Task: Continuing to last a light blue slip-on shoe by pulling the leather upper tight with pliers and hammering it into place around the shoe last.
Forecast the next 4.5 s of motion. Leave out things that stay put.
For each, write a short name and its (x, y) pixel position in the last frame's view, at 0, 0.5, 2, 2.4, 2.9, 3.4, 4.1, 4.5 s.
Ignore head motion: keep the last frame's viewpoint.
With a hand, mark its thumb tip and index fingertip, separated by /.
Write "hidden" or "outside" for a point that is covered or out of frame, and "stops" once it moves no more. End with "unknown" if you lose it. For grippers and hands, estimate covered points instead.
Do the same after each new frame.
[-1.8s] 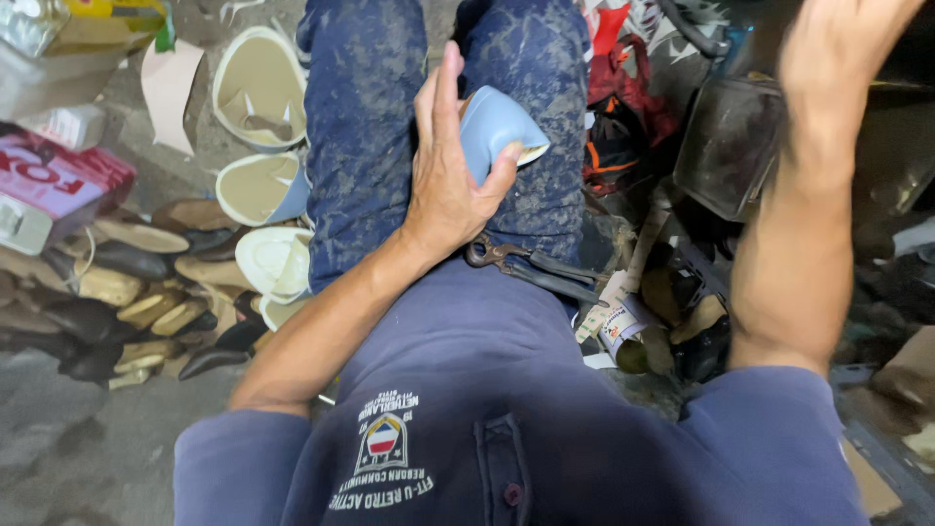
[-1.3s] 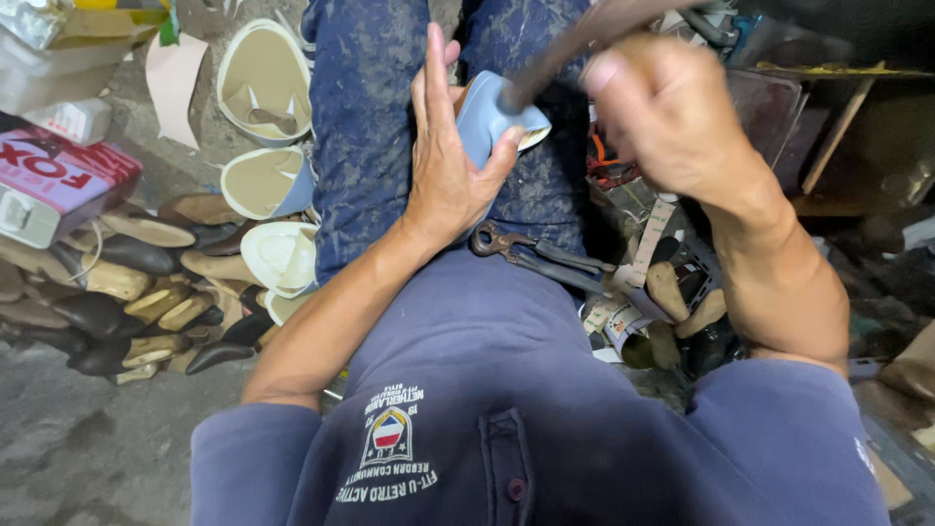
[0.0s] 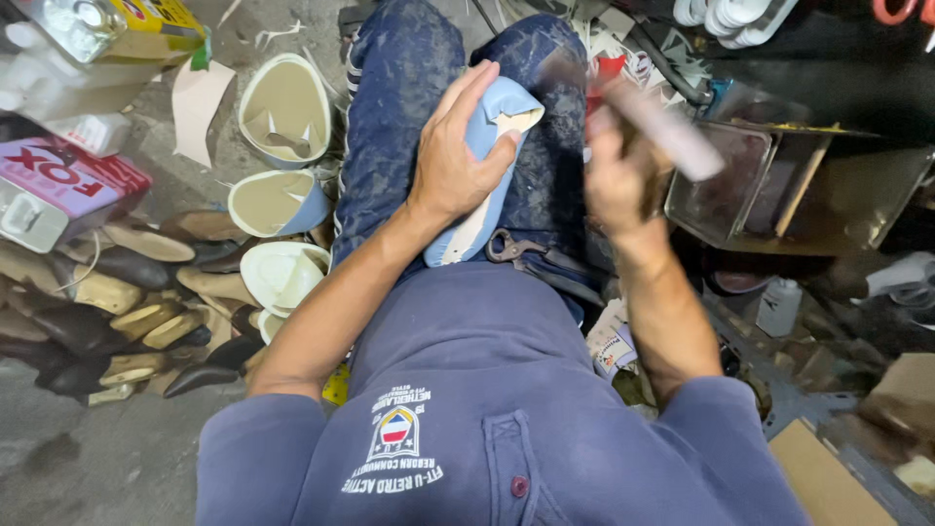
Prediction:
light blue slip-on shoe on a last: (485, 168) (495, 182) (445, 187) (450, 156) (496, 163) (506, 161) (527, 151) (534, 143)
cobbler's hammer with wooden handle: (640, 117) hidden hidden outside (859, 35) hidden hidden hidden
metal pincer pliers: (538, 260) (538, 260) (538, 260) (538, 260) (538, 260) (538, 260) (610, 226) (596, 210)
left hand: (502, 137)/(490, 72) (485, 122)/(477, 33) (424, 152)/(460, 117) (415, 92)/(461, 69) (510, 122)/(506, 83) (515, 119)/(490, 84) (525, 177)/(532, 100) (526, 172)/(536, 112)
right hand: (605, 115)/(624, 88) (711, 51)/(737, 34) unknown

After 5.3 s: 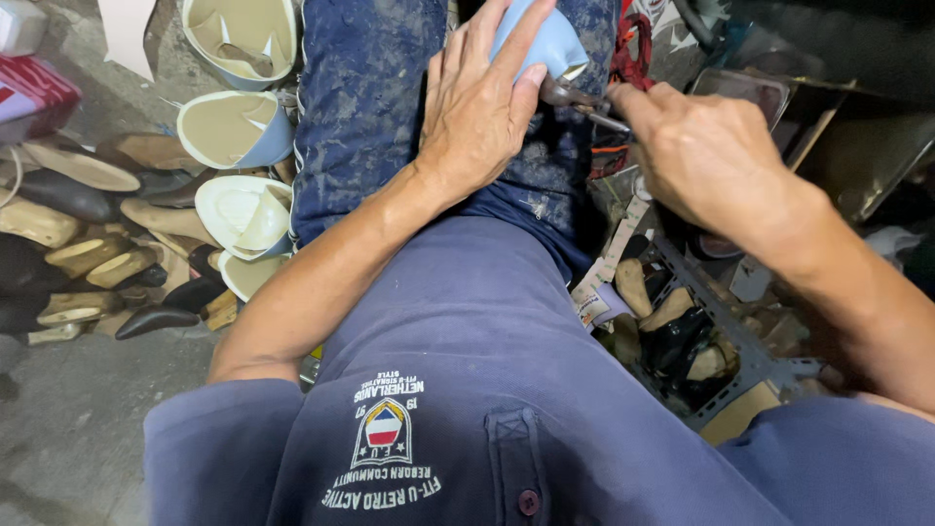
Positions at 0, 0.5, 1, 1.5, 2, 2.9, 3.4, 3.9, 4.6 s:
light blue slip-on shoe on a last: (533, 51) (543, 49) (540, 50) (543, 53) (545, 51) (548, 44) (534, 69) (529, 44) (509, 40)
metal pincer pliers: (599, 107) (617, 93) (599, 114) (606, 113) (613, 99) (593, 119) (541, 192) (529, 182) (529, 182)
left hand: (536, 72)/(547, 2) (543, 77)/(561, 10) (549, 65)/(558, 5) (549, 73)/(568, 14) (546, 73)/(561, 6) (544, 68)/(556, 4) (554, 66)/(551, 6) (569, 57)/outside (561, 50)/outside
right hand: (644, 130)/(624, 90) (693, 101)/(657, 71) (629, 150)/(628, 101) (665, 126)/(641, 96) (634, 129)/(612, 91) (588, 146)/(592, 142) (568, 187)/(549, 153) unknown

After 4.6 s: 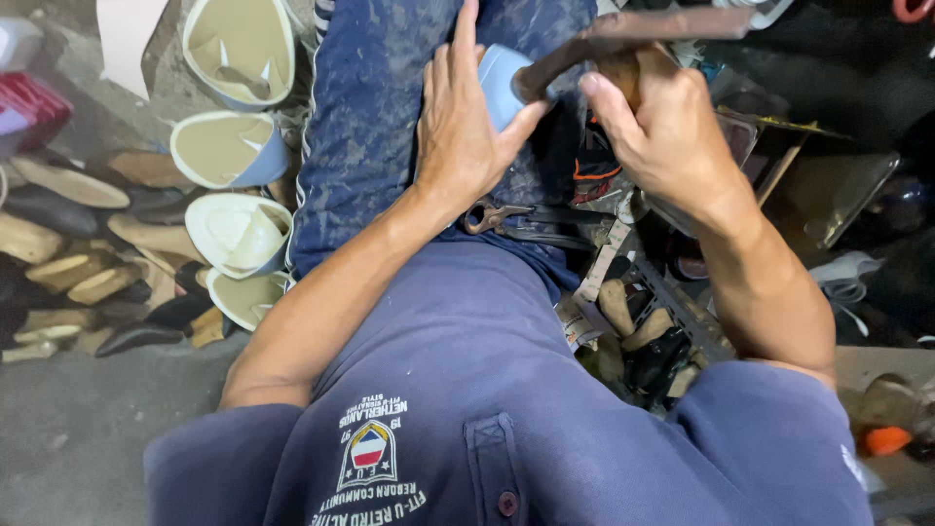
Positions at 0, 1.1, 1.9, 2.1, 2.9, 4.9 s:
light blue slip-on shoe on a last: (500, 95) (484, 120) (490, 98) (500, 95) hidden (490, 104)
cobbler's hammer with wooden handle: (625, 41) (626, 145) (599, 155) (594, 149) (664, 122) (709, 126)
left hand: (548, 104)/(465, 2) (526, 98)/(448, 2) (535, 100)/(467, 13) (534, 100)/(462, 17) unknown
right hand: (609, 61)/(626, 83) (566, 158)/(575, 140) (574, 164)/(577, 144) (568, 156)/(562, 149) (647, 153)/(666, 119) (657, 143)/(647, 129)

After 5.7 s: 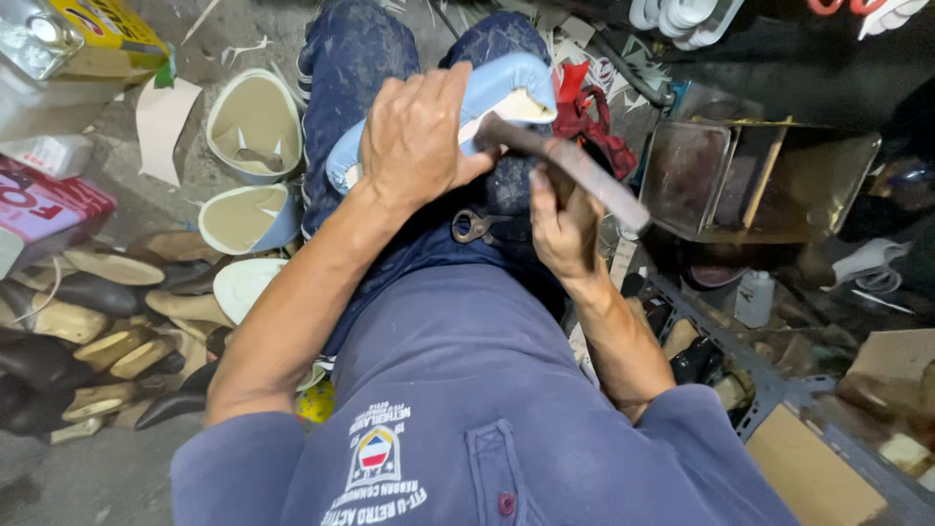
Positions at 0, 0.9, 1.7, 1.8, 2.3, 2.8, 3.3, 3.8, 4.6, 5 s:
light blue slip-on shoe on a last: (453, 124) (472, 126) (464, 118) (462, 116) (497, 116) (485, 133) (483, 142) (441, 169) (458, 139) (456, 155)
cobbler's hammer with wooden handle: (567, 161) (656, 138) (684, 123) (632, 121) (672, 85) (592, 11) (606, 33) (641, 121) hidden hidden
left hand: (499, 151)/(462, 73) (535, 129)/(497, 73) (539, 127)/(497, 64) (538, 125)/(498, 64) (522, 103)/(501, 37) (513, 109)/(493, 53) (508, 109)/(487, 56) (371, 99)/(442, 59) (476, 122)/(451, 39) (477, 57)/(469, 51)
right hand: (547, 174)/(551, 152) (616, 140)/(593, 113) (624, 136)/(616, 159) (614, 136)/(602, 164) (639, 106)/(624, 157) (591, 39)/(631, 80) (583, 61)/(600, 100) (618, 139)/(612, 159) outside (641, 79)/(646, 79)

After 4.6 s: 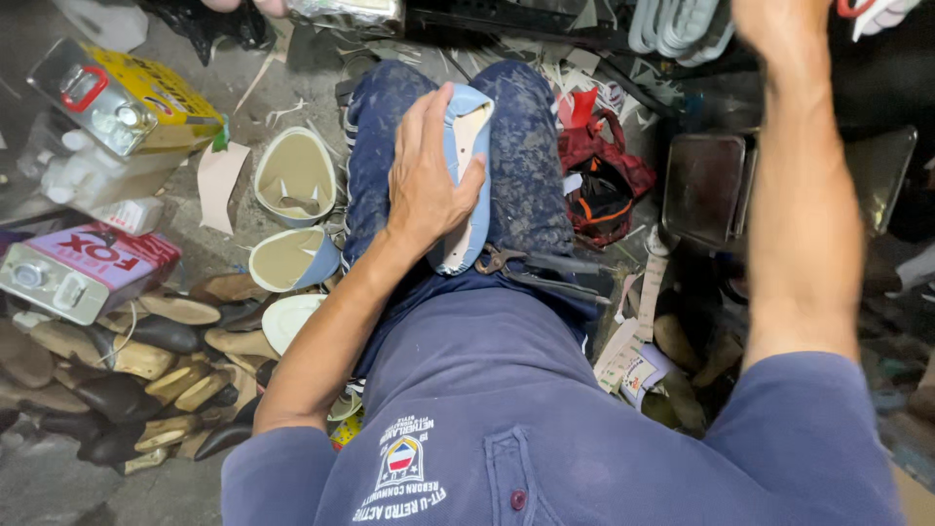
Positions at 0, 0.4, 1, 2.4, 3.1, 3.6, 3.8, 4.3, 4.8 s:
light blue slip-on shoe on a last: (462, 175) (463, 190) (484, 214) (401, 178) (391, 186) (395, 203) (395, 200) (386, 177) (387, 161)
metal pincer pliers: (538, 275) (538, 275) (564, 278) (447, 250) (445, 240) (454, 259) (448, 254) (433, 248) (444, 209)
left hand: (478, 159)/(450, 91) (476, 103)/(469, 99) (496, 210)/(498, 142) (355, 124)/(362, 98) (324, 125)/(391, 163) (347, 187)/(373, 169) (396, 220)/(373, 173) (339, 182)/(335, 141) (358, 191)/(358, 145)
right hand: (713, 14)/(710, 6) (629, 109)/(634, 108) (567, 282)/(542, 285) (452, 280)/(416, 260) (453, 271)/(444, 264) (471, 277)/(460, 270) (461, 273)/(454, 267) (445, 266)/(443, 255) (460, 232)/(465, 222)

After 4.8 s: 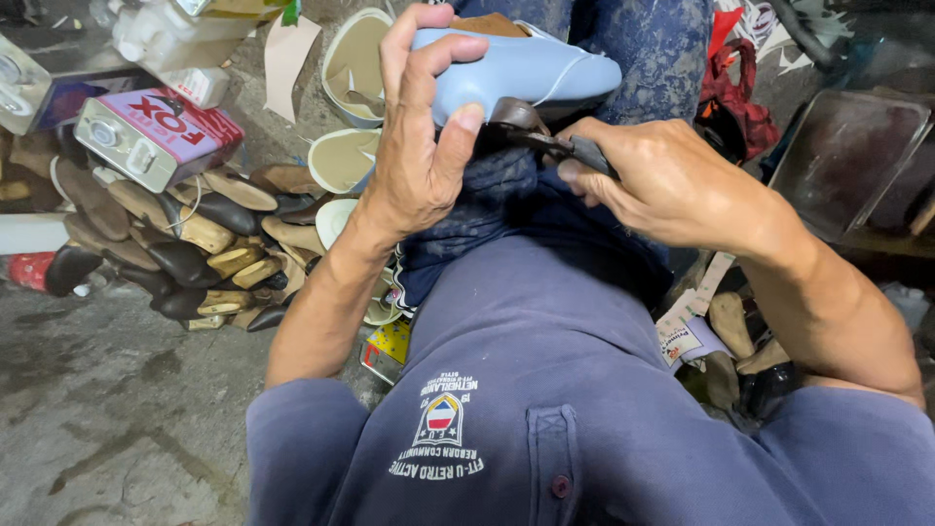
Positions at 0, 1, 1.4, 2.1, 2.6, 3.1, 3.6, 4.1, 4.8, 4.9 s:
light blue slip-on shoe on a last: (511, 70) (524, 95) (519, 97) (619, 110) (605, 114) (593, 109) (595, 91) (621, 71) (540, 113) (550, 124)
cobbler's hammer with wooden handle: hidden hidden hidden hidden outside outside (737, 30) (699, 147) outside outside
metal pincer pliers: (555, 142) (535, 176) (524, 175) (597, 239) stops
left hand: (469, 107)/(476, 42) (488, 126)/(484, 73) (485, 131)/(478, 78) (540, 104)/(536, 63) (558, 114)/(552, 64) (568, 106)/(551, 67) (557, 84)/(552, 39) (587, 98)/(554, 35) (538, 161)/(547, 51) (561, 167)/(567, 72)
right hand: (566, 172)/(573, 161) (539, 191)/(539, 179) (526, 193)/(523, 186) unknown

